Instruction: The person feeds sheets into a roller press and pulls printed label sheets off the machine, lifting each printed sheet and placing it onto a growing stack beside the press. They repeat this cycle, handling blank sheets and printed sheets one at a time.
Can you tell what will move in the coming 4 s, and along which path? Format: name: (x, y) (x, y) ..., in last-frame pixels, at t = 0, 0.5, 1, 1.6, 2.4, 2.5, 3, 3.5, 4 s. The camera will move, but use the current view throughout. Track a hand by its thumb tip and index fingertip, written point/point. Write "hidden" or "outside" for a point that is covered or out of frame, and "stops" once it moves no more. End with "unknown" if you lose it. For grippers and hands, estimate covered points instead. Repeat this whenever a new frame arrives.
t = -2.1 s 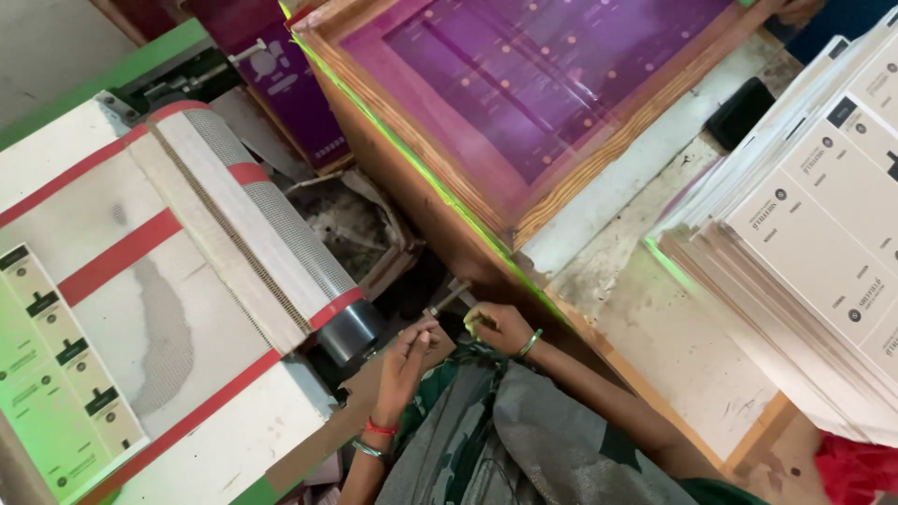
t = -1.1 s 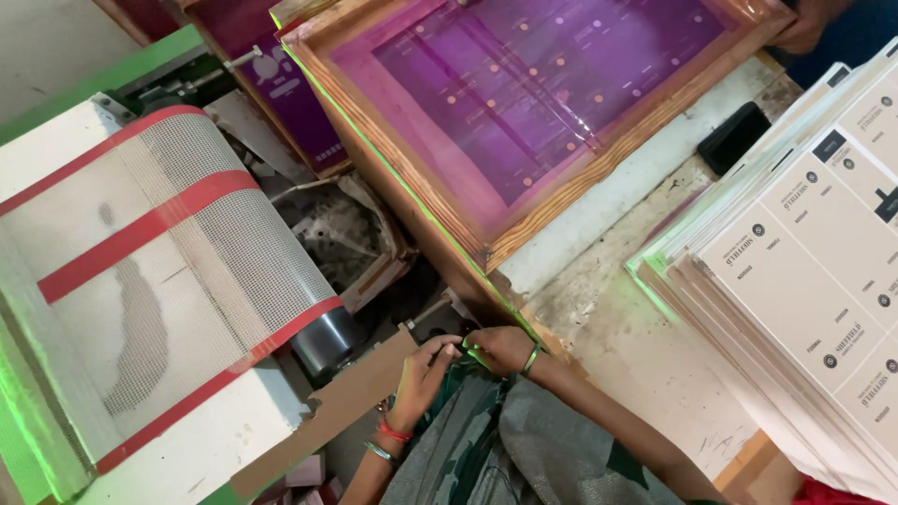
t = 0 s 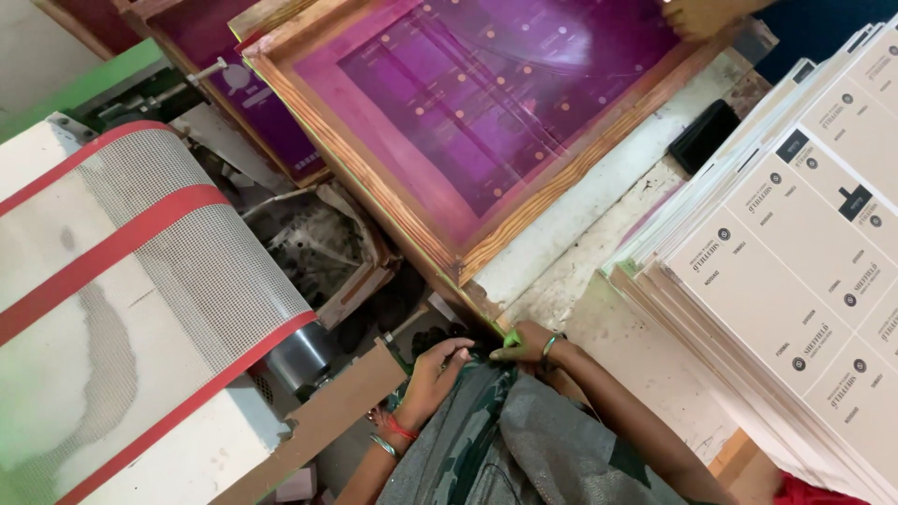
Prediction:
pale pink printed label sheet: hidden hidden hidden hidden (536, 89) (541, 88) (448, 163) (338, 299) (138, 440)
left hand: (464, 351)/(470, 342) (464, 354)/(465, 345) (450, 362)/(452, 351) (450, 383)/(454, 371) (444, 371)/(444, 356) (448, 363)/(446, 347) (399, 311)/(401, 304) (338, 399)/(341, 387) (176, 472)/(181, 450)
right hand: (493, 358)/(519, 362) (497, 362)/(521, 357) (489, 350)/(507, 362) (498, 330)/(500, 332) (512, 201)/(513, 207) (508, 196)/(514, 207) (434, 301)/(433, 305) (523, 266)/(531, 234) (410, 326)/(417, 285)

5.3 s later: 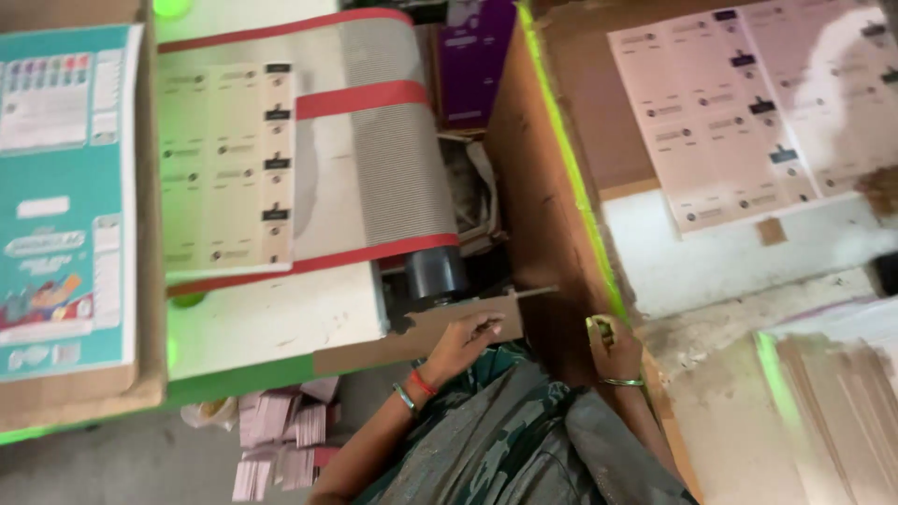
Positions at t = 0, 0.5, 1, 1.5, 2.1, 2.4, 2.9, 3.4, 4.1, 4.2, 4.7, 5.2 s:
pale pink printed label sheet: (765, 112) (765, 112) (765, 112) (765, 112) (765, 112) (765, 112) (765, 112) (784, 115) (738, 122) (706, 130) (557, 190) (333, 225)
left hand: (498, 332)/(502, 318) (527, 336)/(532, 325) (534, 337)/(538, 326) (536, 339)/(539, 328) (535, 344)/(538, 332) (537, 345)/(540, 333) (537, 347)/(540, 335) (538, 350)/(539, 337) (543, 279)/(540, 260) (529, 279)/(531, 271) (421, 312)/(425, 302) (236, 315)/(257, 317)
right hand: (594, 321)/(596, 317) (618, 343)/(633, 352) (616, 337)/(633, 346) (614, 336)/(631, 344) (614, 335)/(633, 346) (614, 335)/(631, 344) (610, 340)/(626, 345) (664, 233)/(659, 240) (556, 263)/(557, 272) (536, 283)/(531, 286) (646, 264)/(660, 238) (476, 266)/(499, 238)

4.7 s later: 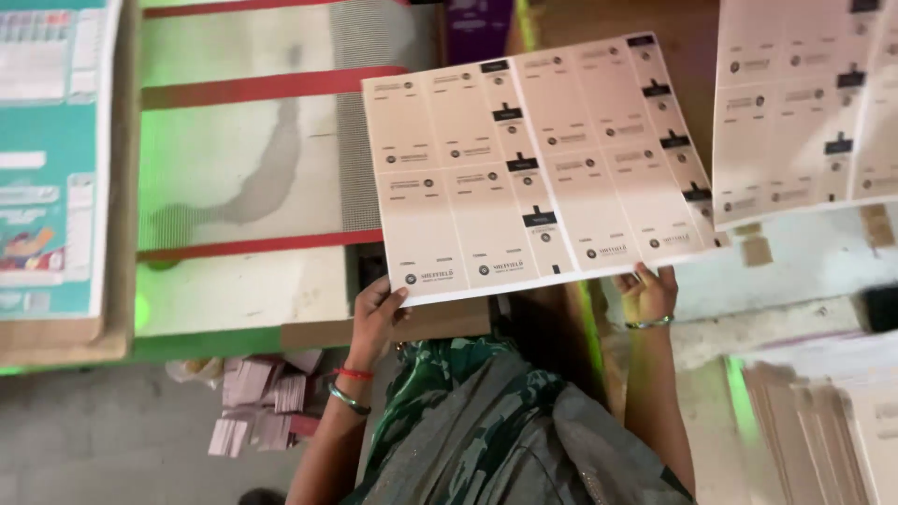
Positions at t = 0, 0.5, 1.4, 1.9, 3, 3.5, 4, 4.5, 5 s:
pale pink printed label sheet: (533, 168) (315, 178) (88, 153) (88, 153) hidden hidden hidden hidden hidden
left hand: (401, 289)/(407, 279) (218, 272)/(239, 276) (380, 322)/(392, 318) (374, 433)/(382, 444) (368, 486)/(367, 480) unknown
right hand: (637, 265)/(654, 241) (465, 250)/(491, 224) (487, 317)/(494, 304) (524, 345)/(528, 330) (509, 342)/(513, 326) (509, 351)/(513, 338) (516, 343)/(520, 332) (521, 342)/(525, 330) (527, 341)/(531, 330)

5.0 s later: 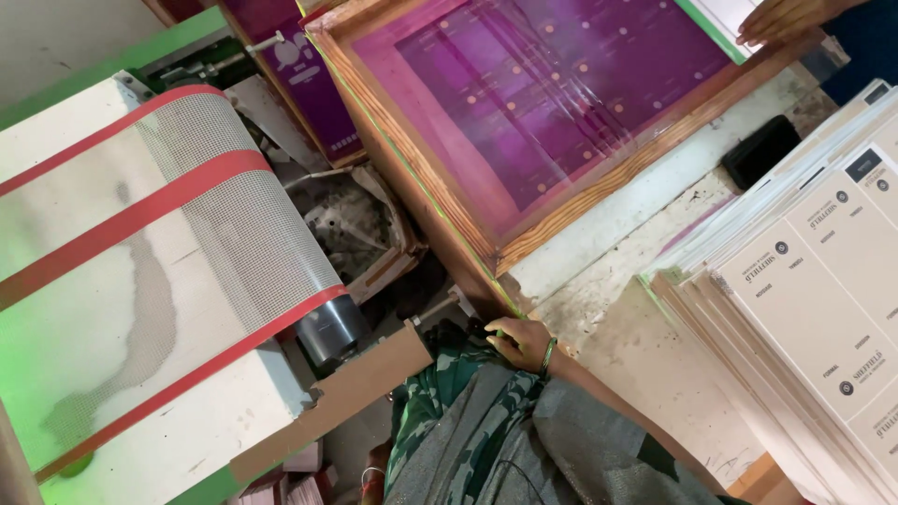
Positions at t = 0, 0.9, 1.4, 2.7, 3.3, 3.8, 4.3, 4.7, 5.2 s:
pale pink printed label sheet: (583, 77) (583, 77) (573, 70) (398, 214) (226, 313) (25, 334) outside stops
left hand: (400, 442)/(399, 430) (406, 436)/(406, 437) (409, 493)/(410, 499) (342, 380)/(352, 379) (188, 436)/(197, 422) (128, 451)/(110, 450) (278, 428)/(277, 405) (374, 394)/(381, 379) (399, 390)/(404, 377)
right hand: (491, 339)/(490, 327) (527, 281)/(524, 274) (545, 191)/(547, 200) (536, 242)/(542, 232) (415, 300)/(422, 276) (240, 320)/(244, 313) (392, 363)/(391, 363) (517, 343)/(526, 341) (521, 353)/(540, 353)

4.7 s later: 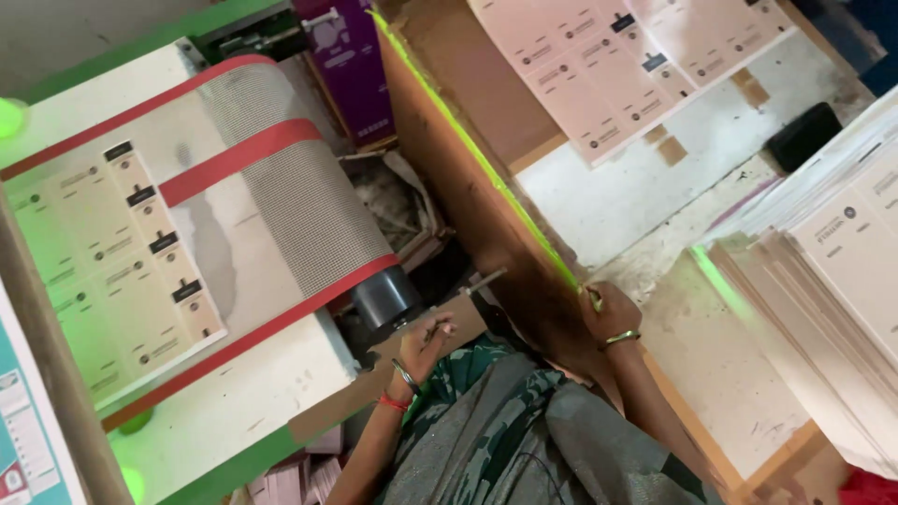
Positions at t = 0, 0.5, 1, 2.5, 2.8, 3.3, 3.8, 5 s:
left hand: (445, 326)/(450, 315) (471, 321)/(474, 312) (479, 324)/(483, 314) stops
right hand: (582, 288)/(590, 286) (582, 302)/(601, 302) stops

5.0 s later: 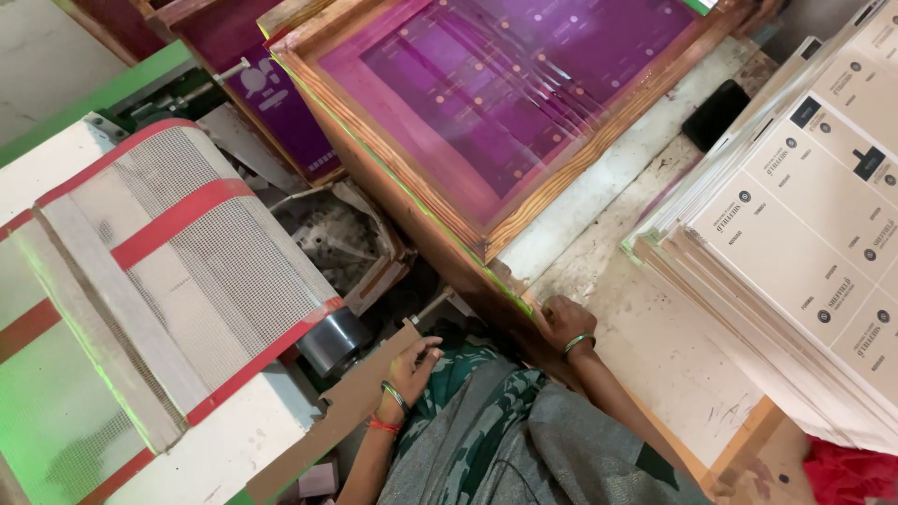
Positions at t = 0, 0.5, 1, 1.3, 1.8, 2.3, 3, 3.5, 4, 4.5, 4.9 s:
pale pink printed label sheet: (563, 67) (563, 67) (549, 54) (548, 54) (477, 120) (307, 303) (132, 339) outside outside outside hidden
left hand: (437, 352)/(439, 340) (436, 351)/(437, 338) (430, 357)/(428, 344) (433, 355)/(432, 342) (427, 280)/(420, 266) (361, 370)/(353, 357) (185, 480)/(190, 451) (255, 468)/(254, 445) (384, 376)/(391, 359) (437, 375)/(442, 361) (456, 369)/(460, 355)
right hand: (535, 308)/(548, 314) (542, 265)/(540, 271) (534, 191)/(534, 200) (529, 185)/(532, 193) (444, 275)/(449, 278) (535, 230)/(527, 216) (355, 279)/(365, 240) (310, 343)/(312, 328) (523, 304)/(535, 281) (534, 333)/(558, 301) (532, 337)/(556, 302)

